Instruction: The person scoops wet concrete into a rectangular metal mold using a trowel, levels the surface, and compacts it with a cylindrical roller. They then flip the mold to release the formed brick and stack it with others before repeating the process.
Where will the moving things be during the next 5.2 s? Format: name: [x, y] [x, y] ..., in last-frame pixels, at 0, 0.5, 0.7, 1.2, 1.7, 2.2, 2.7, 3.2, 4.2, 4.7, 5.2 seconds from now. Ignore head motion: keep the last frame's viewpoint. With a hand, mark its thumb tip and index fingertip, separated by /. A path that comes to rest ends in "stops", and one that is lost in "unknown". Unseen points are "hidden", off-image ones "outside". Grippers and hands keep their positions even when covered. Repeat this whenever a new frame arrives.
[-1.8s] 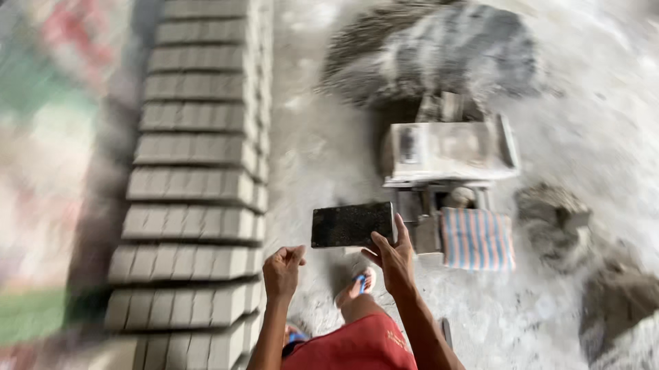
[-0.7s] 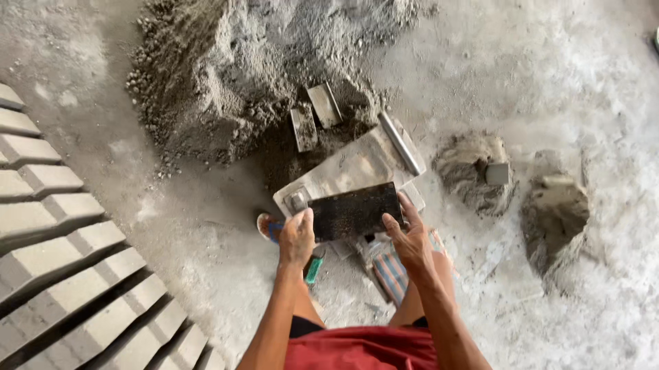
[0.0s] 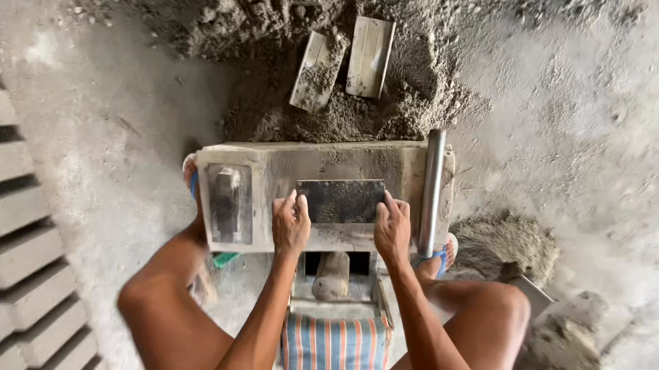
rectangular metal brick mold with handles: [338, 267] [338, 267] [338, 267] [338, 267] [339, 276] [344, 212] [352, 192] stops
metal scoop plate: [317, 72] [317, 72] [317, 72] [317, 72] [317, 72] [317, 72] [317, 72] [320, 76] [440, 67] [293, 68] [272, 98]
metal scoop plate: [370, 58] [370, 58] [370, 58] [370, 58] [370, 58] [370, 58] [370, 58] [371, 64] [457, 98] [388, 92] [361, 95]
left hand: [303, 208]/[296, 203] [291, 229]/[293, 224] [300, 250]/[306, 241] [291, 258]/[278, 253] [277, 274]/[275, 279] [254, 219]/[263, 221] [259, 161]/[264, 164] [306, 71]/[302, 68] [417, 79]/[422, 73] [284, 92]/[281, 89] [271, 111]/[270, 118]
right hand: [382, 216]/[387, 202] [384, 224]/[382, 223] [382, 247]/[384, 253] [396, 267]/[397, 248] [402, 277]/[407, 277] [431, 219]/[421, 210] [440, 175]/[438, 169] [381, 58]/[392, 54] [454, 114]/[456, 114] [393, 90]/[394, 86] [360, 98]/[360, 114]

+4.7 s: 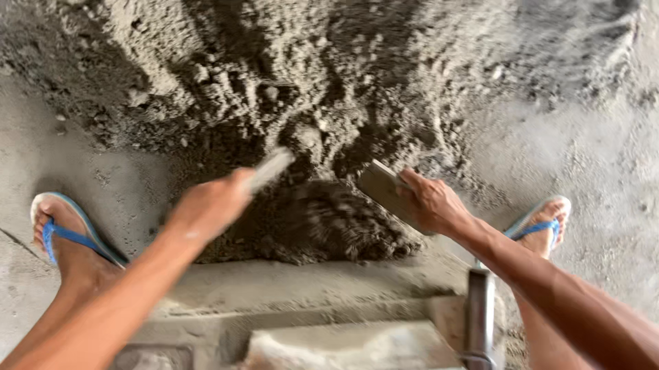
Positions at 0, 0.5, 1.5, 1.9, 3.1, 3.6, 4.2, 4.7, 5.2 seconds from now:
metal scoop plate: [263, 173] [231, 196] outside outside outside outside outside [215, 315] [333, 163]
metal scoop plate: [391, 193] [349, 185] [483, 267] outside outside outside outside [493, 284] [379, 162]
left hand: [248, 206]/[243, 199] [230, 215]/[229, 222] outside/[285, 367] outside outside outside outside [204, 336]/[199, 292] [316, 204]/[306, 182]
right hand: [402, 199]/[401, 190] [354, 197]/[353, 216] [472, 301]/[441, 306] outside outside outside outside [497, 320]/[499, 306] [401, 200]/[406, 178]

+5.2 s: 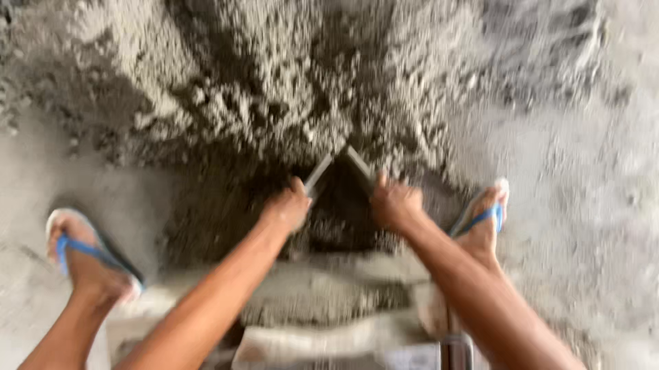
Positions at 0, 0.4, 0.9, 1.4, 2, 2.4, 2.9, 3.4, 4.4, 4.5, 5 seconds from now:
metal scoop plate: [317, 177] [298, 204] stops
cylindrical steel roller: [456, 351] [456, 351] [456, 351] [456, 351] [456, 351] [456, 351] [458, 341] outside outside outside outside
left hand: [304, 216]/[295, 196] [213, 266]/[203, 264] outside outside outside outside outside outside outside outside outside
right hand: [382, 206]/[385, 186] [333, 260]/[321, 246] outside outside outside [468, 366]/[479, 348] [446, 340]/[457, 325] outside outside outside outside

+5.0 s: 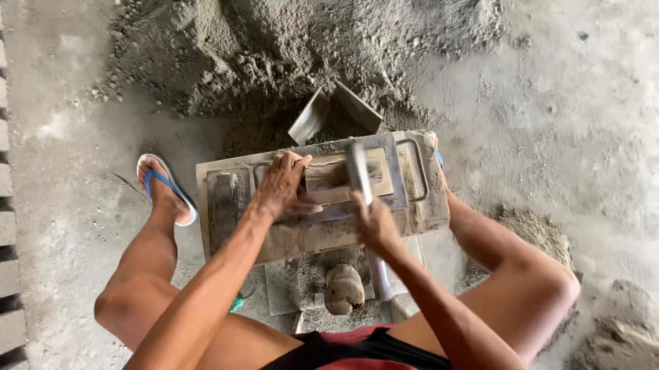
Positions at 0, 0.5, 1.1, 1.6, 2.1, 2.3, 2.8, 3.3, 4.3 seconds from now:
wooden tamping block with handle: [335, 177] [337, 189] [338, 186] [337, 183] [344, 183] [346, 181] [73, 243] [181, 366] hidden
cylindrical steel roller: [369, 219] [372, 254] [372, 257] [382, 257] [410, 168] [399, 173] stops
left hand: [320, 224]/[309, 169] [320, 217]/[312, 169] [321, 225]/[310, 169] [322, 224]/[308, 168] [354, 200]/[349, 174] [355, 202]/[354, 174] [110, 250]/[75, 235] [200, 354]/[177, 354] [580, 245]/[570, 230]
right hand: [372, 194]/[379, 202] [359, 219]/[356, 239] [367, 234]/[359, 249] [371, 225]/[368, 251] [417, 181]/[416, 176] [390, 189]/[375, 166] [111, 251]/[77, 222] [169, 348]/[159, 335] [610, 243]/[610, 244]

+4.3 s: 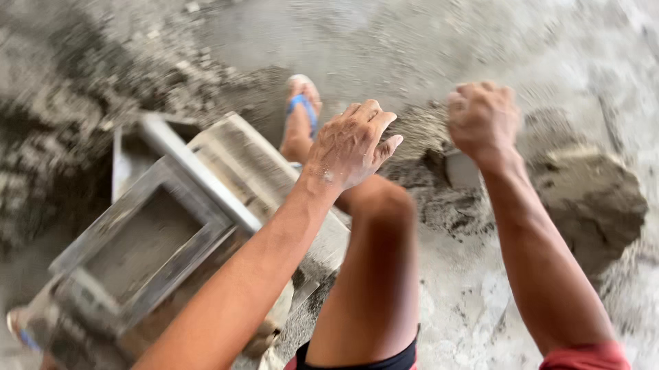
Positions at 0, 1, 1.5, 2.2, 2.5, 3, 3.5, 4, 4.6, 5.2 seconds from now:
flat gray metal trowel: [462, 170] [420, 220] [489, 177] [174, 235] [184, 218] [69, 311] [164, 210] [140, 190] [146, 214] [188, 213]
left hand: [399, 144]/[389, 129] [488, 167]/[476, 158] [456, 129]/[446, 117] [87, 276]/[74, 251] [99, 276]/[82, 250] [20, 319]/[10, 286] [95, 270]/[74, 246] [81, 271]/[65, 245] [54, 293]/[41, 262] [93, 271]/[72, 246]
right hand: [450, 107]/[455, 106] [419, 220]/[417, 229] [481, 190]/[490, 198] [183, 263]/[230, 236] [195, 232]/[231, 203] [94, 310]/[91, 260] [183, 214]/[179, 160] [161, 187]/[150, 162] [159, 229]/[186, 204] [201, 217]/[231, 209]

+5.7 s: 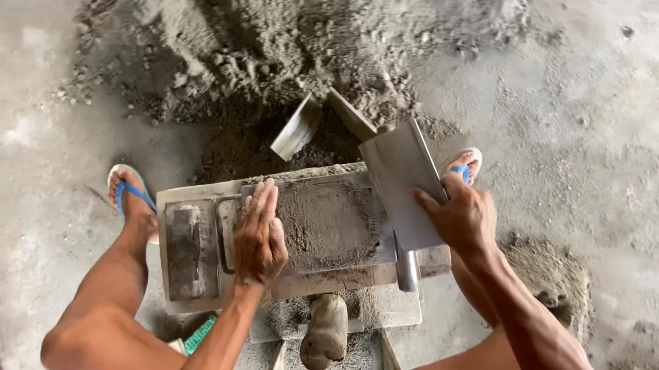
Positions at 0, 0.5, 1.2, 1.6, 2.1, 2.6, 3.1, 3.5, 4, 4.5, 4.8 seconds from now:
flat gray metal trowel: [406, 185] [396, 204] [328, 247] [406, 207] [406, 202] [258, 274] [454, 251] [649, 327] [621, 354] outside outside
left hand: [276, 224]/[278, 191] [271, 225]/[276, 193] [264, 239]/[262, 208] [277, 233]/[273, 200] [274, 235]/[272, 202] [204, 235]/[203, 193] [355, 220]/[361, 202] [603, 281]/[589, 271] [515, 259]/[531, 243] [204, 241]/[186, 235] [210, 244]/[181, 257]
right hand: [406, 206]/[424, 201] [401, 219]/[421, 207] [331, 252]/[360, 222] [406, 211]/[427, 190] [405, 213]/[423, 202] [274, 271]/[296, 236] [452, 249]/[483, 224] outside [629, 281]/[620, 275] [301, 264]/[285, 253] [314, 267]/[303, 253]

